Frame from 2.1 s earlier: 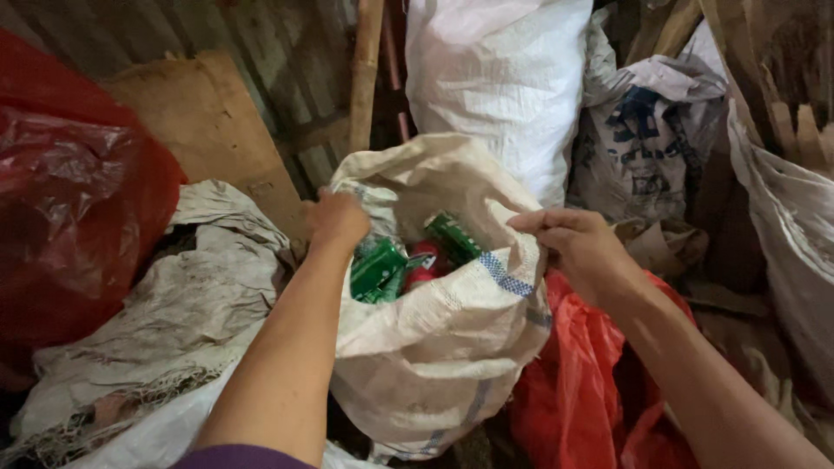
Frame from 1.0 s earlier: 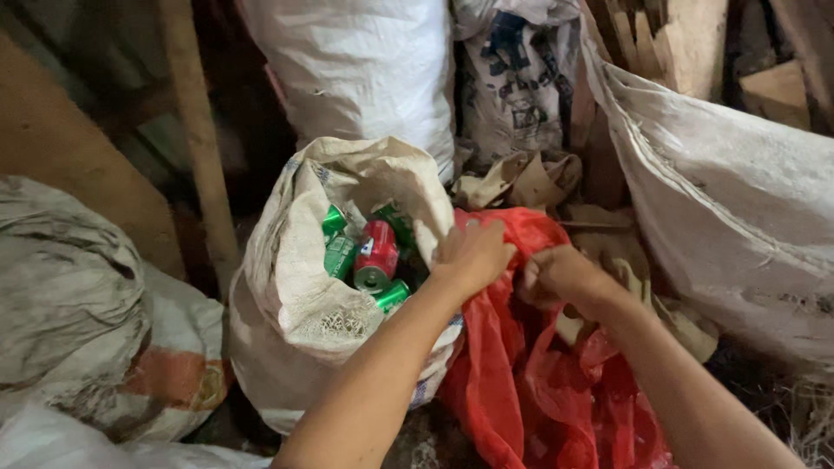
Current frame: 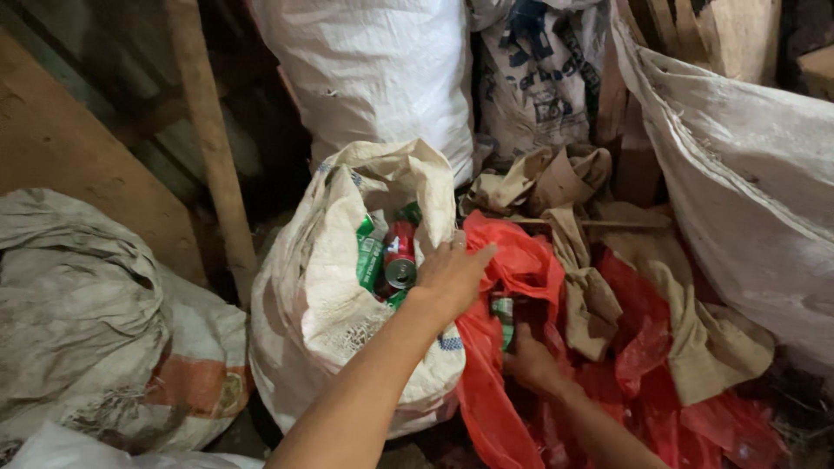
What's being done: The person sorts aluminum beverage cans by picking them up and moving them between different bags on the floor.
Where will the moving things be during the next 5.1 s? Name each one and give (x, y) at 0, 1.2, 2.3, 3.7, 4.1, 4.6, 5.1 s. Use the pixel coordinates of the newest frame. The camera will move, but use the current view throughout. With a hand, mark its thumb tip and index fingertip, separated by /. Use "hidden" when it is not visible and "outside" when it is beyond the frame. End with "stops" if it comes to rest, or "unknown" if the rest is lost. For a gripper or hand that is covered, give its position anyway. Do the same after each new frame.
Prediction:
cream woven sack with blue stripe: (358, 289) (358, 295) (359, 307) (355, 318) (353, 313) (357, 309) (354, 306)
green soda can: (502, 323) (585, 258) hidden hidden hidden hidden hidden
red Fanta can: hidden hidden hidden (394, 207) (396, 256) (390, 268) (384, 281)
left hand: (468, 277)/(490, 243) (457, 220)/(459, 221) (380, 213)/(377, 202) (430, 227)/(418, 214) (403, 269)/(394, 250) (454, 246)/(434, 234) (494, 258)/(504, 242)
right hand: (496, 352)/(519, 321) (598, 236)/(605, 237) (536, 298)/(523, 301) (509, 245)/(501, 239) (432, 305)/(431, 298) (538, 311)/(525, 314) (520, 310)/(519, 305)

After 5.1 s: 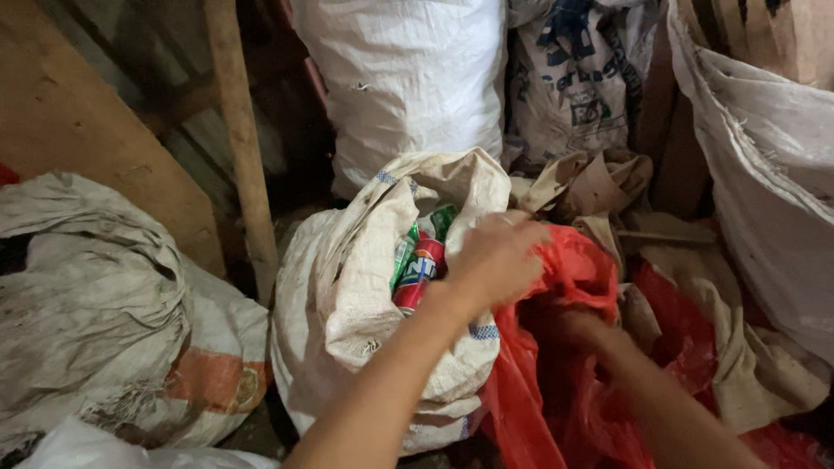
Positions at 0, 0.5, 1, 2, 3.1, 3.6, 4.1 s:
cream woven sack with blue stripe: (384, 306) (384, 306) (384, 312) (401, 317) (344, 263) (348, 300) (325, 284)
bright red plastic bag: (550, 345) (558, 344) (532, 342) (532, 342) (532, 342) (532, 342) (555, 365)
red Fanta can: hidden (544, 297) (629, 241) (433, 282) hidden hidden hidden
left hand: (538, 261)/(549, 245) (519, 259)/(510, 212) (423, 207)/(418, 184) (309, 223)/(276, 185) (181, 185)/(122, 143) (297, 150)/(290, 130) (553, 277)/(556, 266)
right hand: (548, 316)/(547, 310) (542, 330)/(538, 319) (698, 251)/(675, 237) (490, 277)/(490, 274) (407, 166)/(405, 163) (346, 288)/(350, 254) (560, 309)/(554, 302)

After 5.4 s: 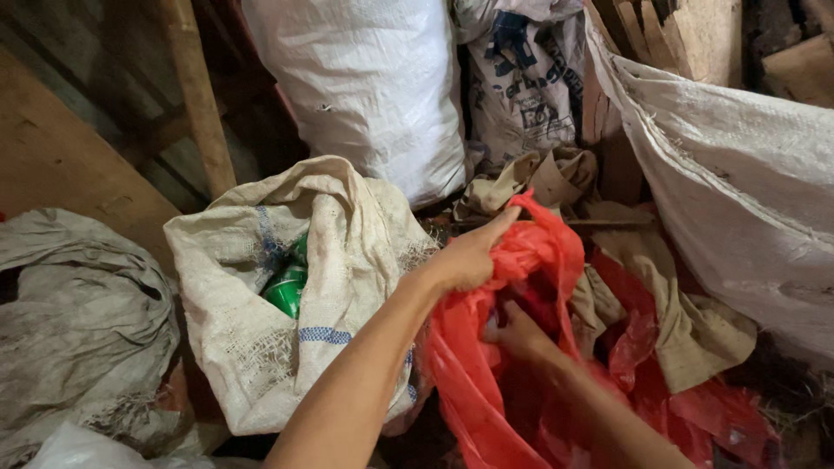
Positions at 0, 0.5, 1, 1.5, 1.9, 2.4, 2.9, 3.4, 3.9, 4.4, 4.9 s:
bright red plastic bag: (508, 332) (520, 335) (511, 356) (478, 333) (491, 348) (501, 347) (505, 336) (509, 334) (508, 341) (516, 338) (514, 326)
red soda can: hidden hidden (549, 257) (289, 254) (277, 261) stops
red Coca-Cola can: hidden hidden (521, 322) (521, 322) (521, 322) (521, 322) (523, 296) (490, 175) (338, 261) (334, 269) (334, 269)
left hand: (475, 266)/(511, 206) (514, 267)/(541, 202) (451, 267)/(466, 224) (465, 260)/(468, 230) (448, 260)/(461, 220) (455, 255)/(480, 220) (443, 256)/(459, 212) (454, 260)/(459, 227) (460, 233)/(469, 219) (464, 242)/(472, 197) (443, 242)/(461, 204)
right hand: (482, 328)/(491, 300) (482, 324)/(489, 309) (556, 283)/(557, 250) (308, 220)/(313, 213) (506, 284)/(497, 287) (548, 344)/(542, 330) (517, 320)/(517, 305) (534, 192)/(499, 153) (378, 216)/(385, 188) (561, 290)/(559, 250) (579, 296)/(586, 262)

